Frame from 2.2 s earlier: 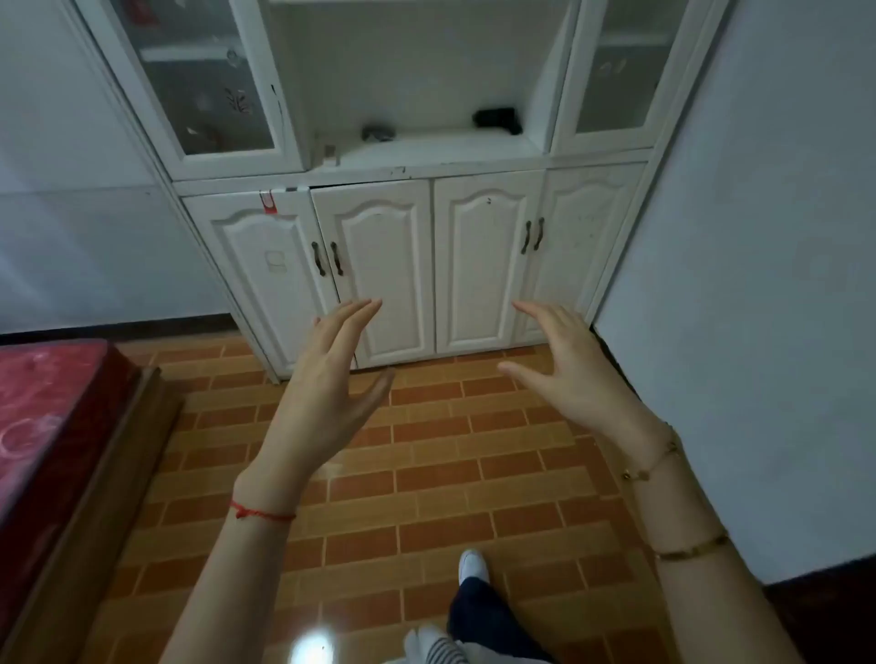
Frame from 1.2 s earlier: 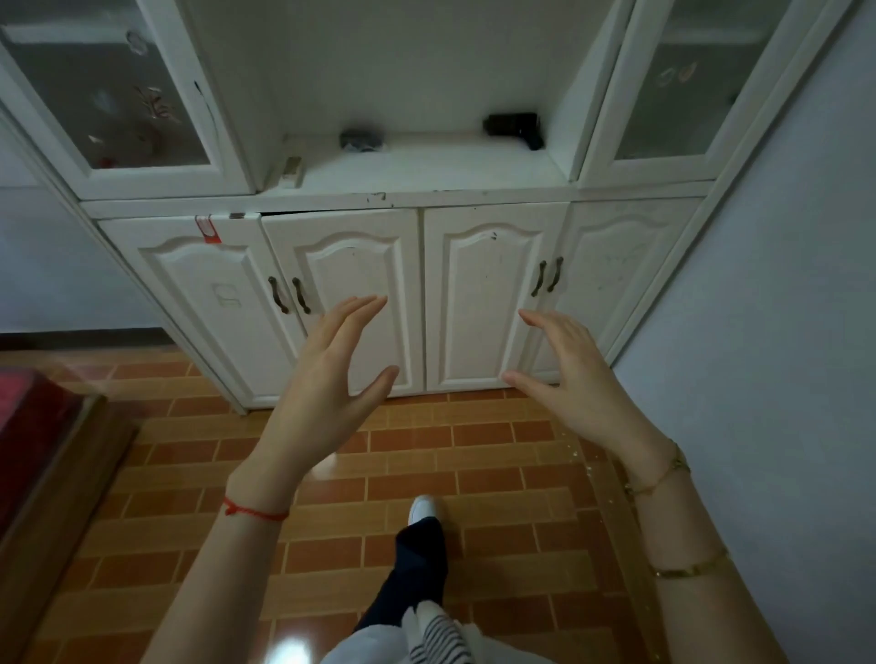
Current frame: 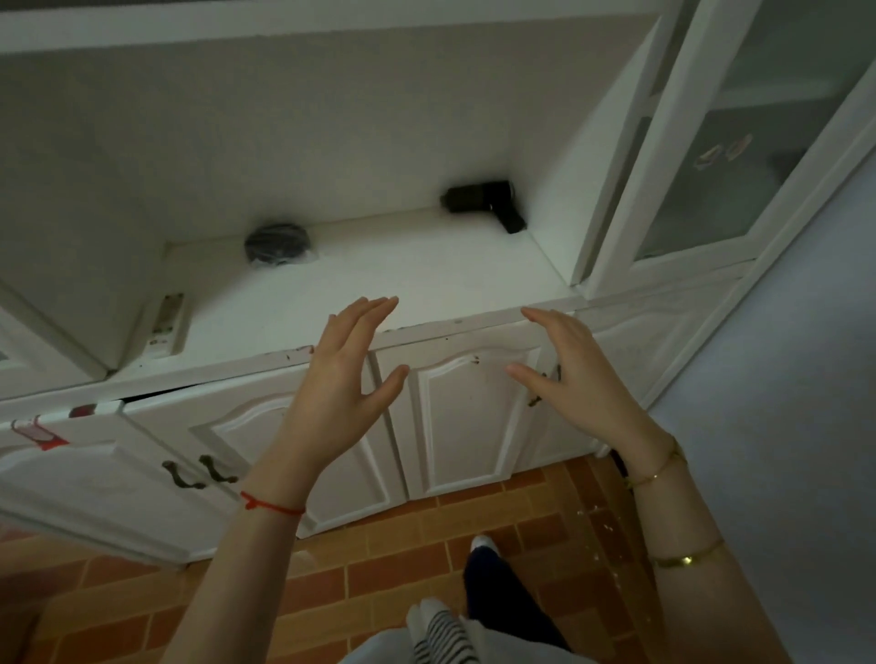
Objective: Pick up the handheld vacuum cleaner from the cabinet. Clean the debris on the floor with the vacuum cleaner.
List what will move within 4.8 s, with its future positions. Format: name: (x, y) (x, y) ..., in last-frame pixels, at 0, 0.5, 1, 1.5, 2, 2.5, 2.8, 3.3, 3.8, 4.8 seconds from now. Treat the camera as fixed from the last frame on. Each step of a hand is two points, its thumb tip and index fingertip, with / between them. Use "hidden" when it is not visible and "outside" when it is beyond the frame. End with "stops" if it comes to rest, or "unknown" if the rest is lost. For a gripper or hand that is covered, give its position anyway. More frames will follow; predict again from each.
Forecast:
black handheld vacuum cleaner: (487, 199) (487, 199) (487, 199) (484, 197) (484, 200) (472, 193) (476, 205) (508, 213) (641, 269) outside
left hand: (404, 366)/(390, 300) (444, 264)/(429, 213) (434, 241)/(416, 199) (430, 237)/(417, 201) (424, 236)/(414, 202) (442, 189)/(420, 203) (443, 193)/(431, 202) (464, 192)/(465, 203) (598, 236)/(592, 244) outside/(858, 416)
right hand: (507, 362)/(522, 305) (513, 245)/(517, 211) (504, 206)/(512, 188) (498, 208)/(508, 203) (505, 214)/(521, 191) (486, 217)/(513, 184) (484, 229)/(509, 205) (519, 221)/(501, 235) (631, 287)/(627, 287) outside

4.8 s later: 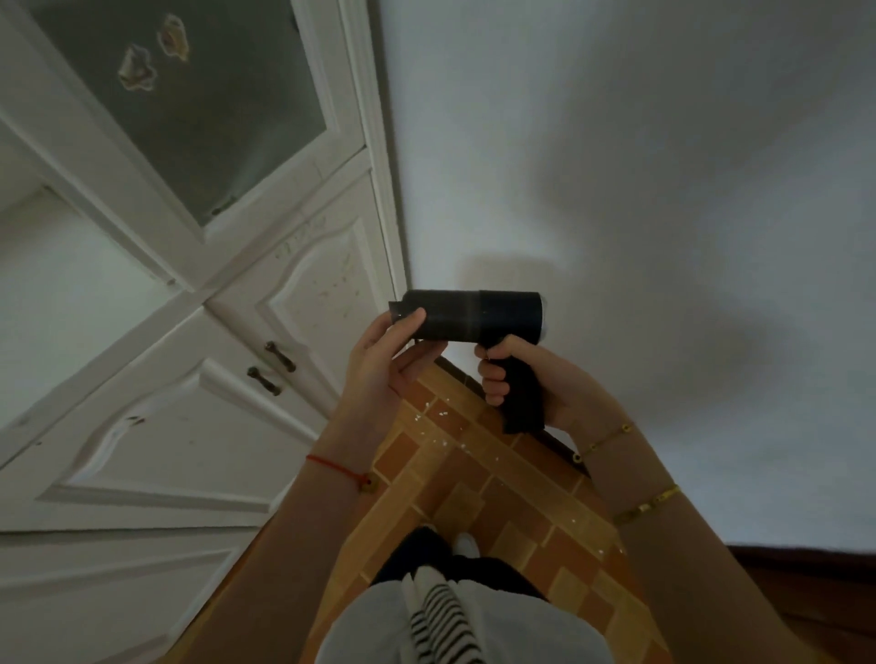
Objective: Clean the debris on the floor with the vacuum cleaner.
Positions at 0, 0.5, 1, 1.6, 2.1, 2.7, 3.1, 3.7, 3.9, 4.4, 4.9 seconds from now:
black handheld vacuum cleaner: (486, 318) (488, 301) (490, 315) (469, 392) (449, 414) (426, 412) (430, 416) (444, 406) (440, 404) (450, 405) (453, 413)
left hand: (426, 318)/(428, 312) (433, 299)/(431, 295) (437, 314)/(429, 312) (423, 407)/(416, 395) (418, 434)/(412, 416) (416, 436)/(406, 415) (421, 441)/(409, 420) stops
right hand: (478, 357)/(482, 358) (477, 337)/(489, 342) (483, 342)/(478, 343) (463, 400)/(467, 403) (442, 419)/(448, 420) (420, 418)/(428, 419) (424, 422)/(429, 419) (436, 411)/(443, 407) (432, 408)/(440, 409) (443, 409)/(451, 409) (446, 419)/(453, 416)

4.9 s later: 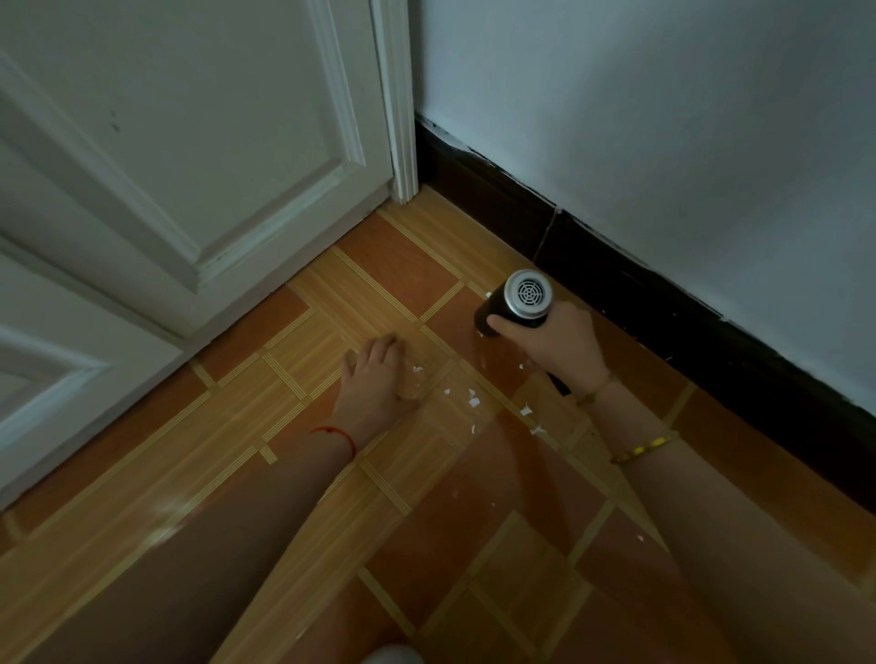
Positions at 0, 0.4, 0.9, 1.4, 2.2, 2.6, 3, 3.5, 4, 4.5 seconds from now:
black handheld vacuum cleaner: (516, 304) (529, 311) (536, 285) (523, 287) (446, 344) (479, 355) (507, 371) (502, 408) (592, 354) (560, 358)
left hand: (423, 399)/(400, 333) (418, 400)/(396, 335) (415, 399)/(394, 331) (413, 400)/(392, 336) (408, 411)/(385, 338) (410, 415)/(389, 341) (439, 421)/(424, 342) (435, 418)/(429, 344) (463, 424)/(458, 349) (484, 437)/(481, 359)
right hand: (489, 322)/(509, 319) (503, 328)/(524, 339) (503, 297)/(526, 299) (498, 305)/(522, 318) (421, 370)/(440, 365) (454, 382)/(469, 362) (485, 399)/(499, 375) (488, 438)/(507, 420) (558, 371)/(581, 364) (537, 383)/(554, 359)

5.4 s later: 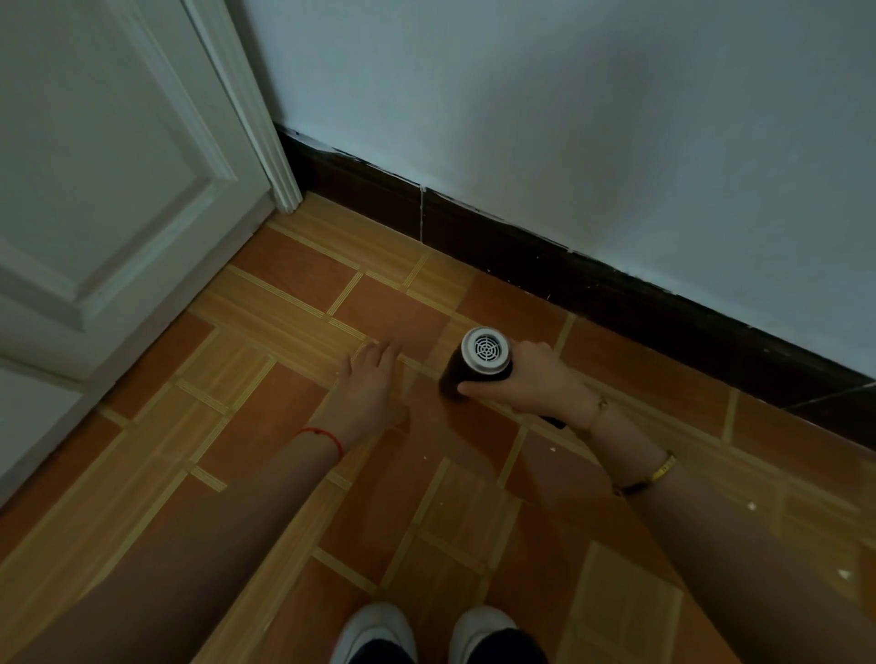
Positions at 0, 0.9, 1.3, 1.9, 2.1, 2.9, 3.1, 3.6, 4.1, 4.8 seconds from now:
black handheld vacuum cleaner: (478, 360) (563, 378) (590, 373) (614, 417) (612, 442) outside (862, 528) (697, 454) (639, 431) (787, 494)
left hand: (408, 404)/(396, 335) (453, 429)/(455, 345) (502, 428)/(494, 342) (530, 445)/(533, 359) (535, 446)/(541, 364) (684, 551)/(697, 443) (672, 533)/(681, 426) (610, 488)/(599, 381) (569, 472)/(547, 372) (656, 513)/(646, 418)
right hand: (460, 387)/(471, 358) (542, 398)/(557, 371) (567, 389)/(585, 371) (593, 437)/(603, 407) (591, 466)/(601, 435) (830, 537)/(843, 564) (817, 525)/(831, 540) (670, 468)/(682, 443) (619, 449)/(627, 430) (750, 495)/(768, 485)

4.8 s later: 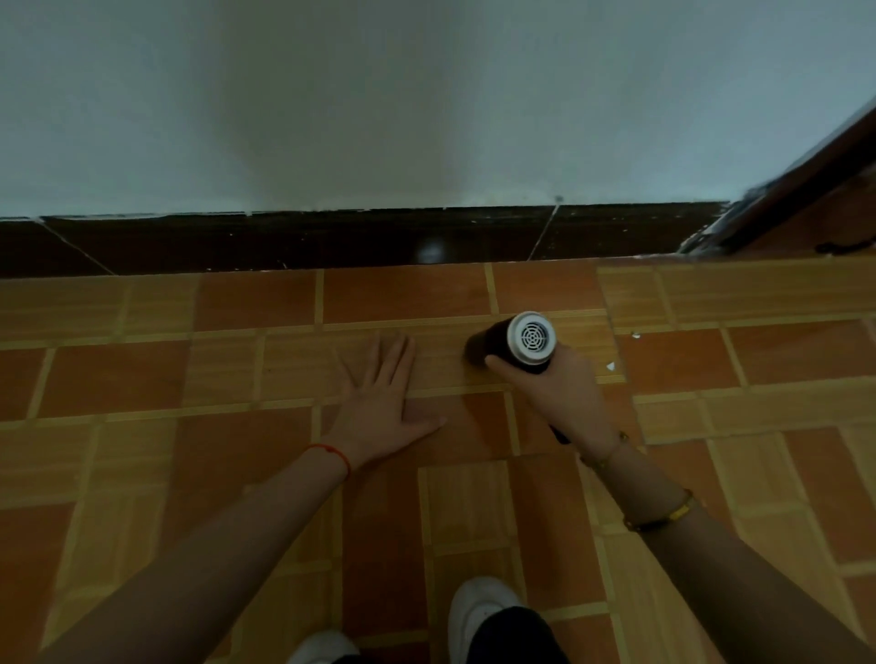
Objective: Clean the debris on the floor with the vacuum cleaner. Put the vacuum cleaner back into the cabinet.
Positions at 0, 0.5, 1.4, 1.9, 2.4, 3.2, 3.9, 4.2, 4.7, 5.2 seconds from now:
black handheld vacuum cleaner: (517, 342) (615, 366) (692, 359) (696, 328) (737, 390) (784, 509) (746, 410) (698, 391) (553, 356) (447, 322)
left hand: (449, 415)/(411, 335) (519, 425)/(488, 341) (551, 432)/(519, 346) (552, 433)/(521, 345) (550, 432)/(519, 345) (636, 492)/(623, 392) (596, 456)/(571, 361) (569, 421)/(547, 348) (466, 346)/(451, 318) (391, 313)/(400, 319)
right hand: (489, 361)/(508, 341) (583, 379)/(601, 390) (657, 362)/(668, 382) (661, 327)/(679, 345) (701, 395)/(715, 415) (745, 506)/(767, 536) (713, 411)/(717, 439) (665, 396)/(673, 415) (532, 369)/(539, 381) (454, 313)/(433, 354)

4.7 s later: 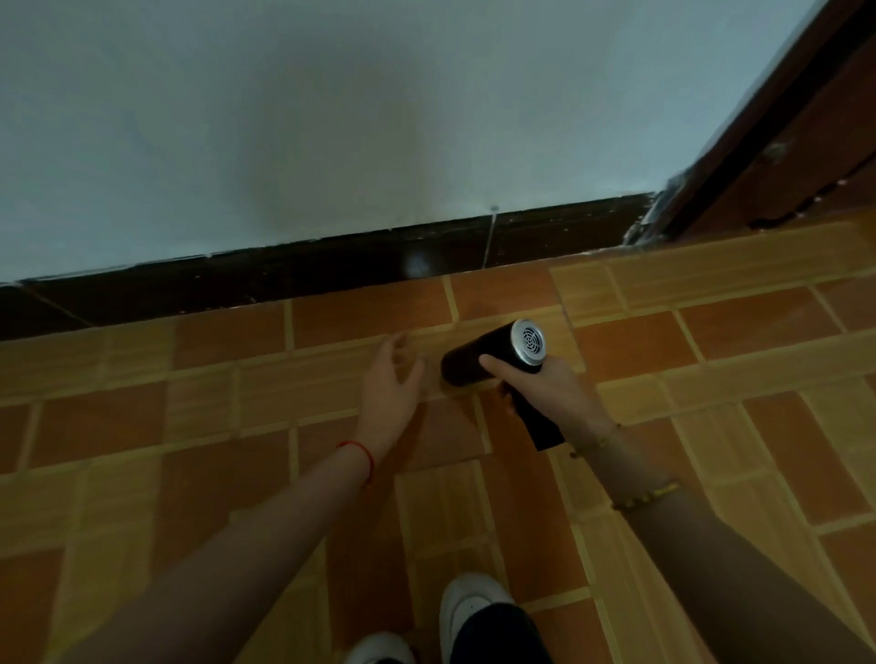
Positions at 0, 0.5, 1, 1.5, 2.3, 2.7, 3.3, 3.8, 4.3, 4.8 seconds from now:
black handheld vacuum cleaner: (502, 352) (397, 331) (318, 343) (264, 341) (183, 287) hidden hidden hidden hidden hidden
left hand: (424, 353)/(410, 329) (343, 328)/(357, 335) (257, 350)/(273, 350) (199, 351)/(215, 349) (56, 302)/(118, 312) unknown
right hand: (483, 365)/(495, 377) (398, 321)/(388, 362) (318, 342)/(327, 387) (270, 333)/(280, 382) (159, 271)/(197, 341) unknown

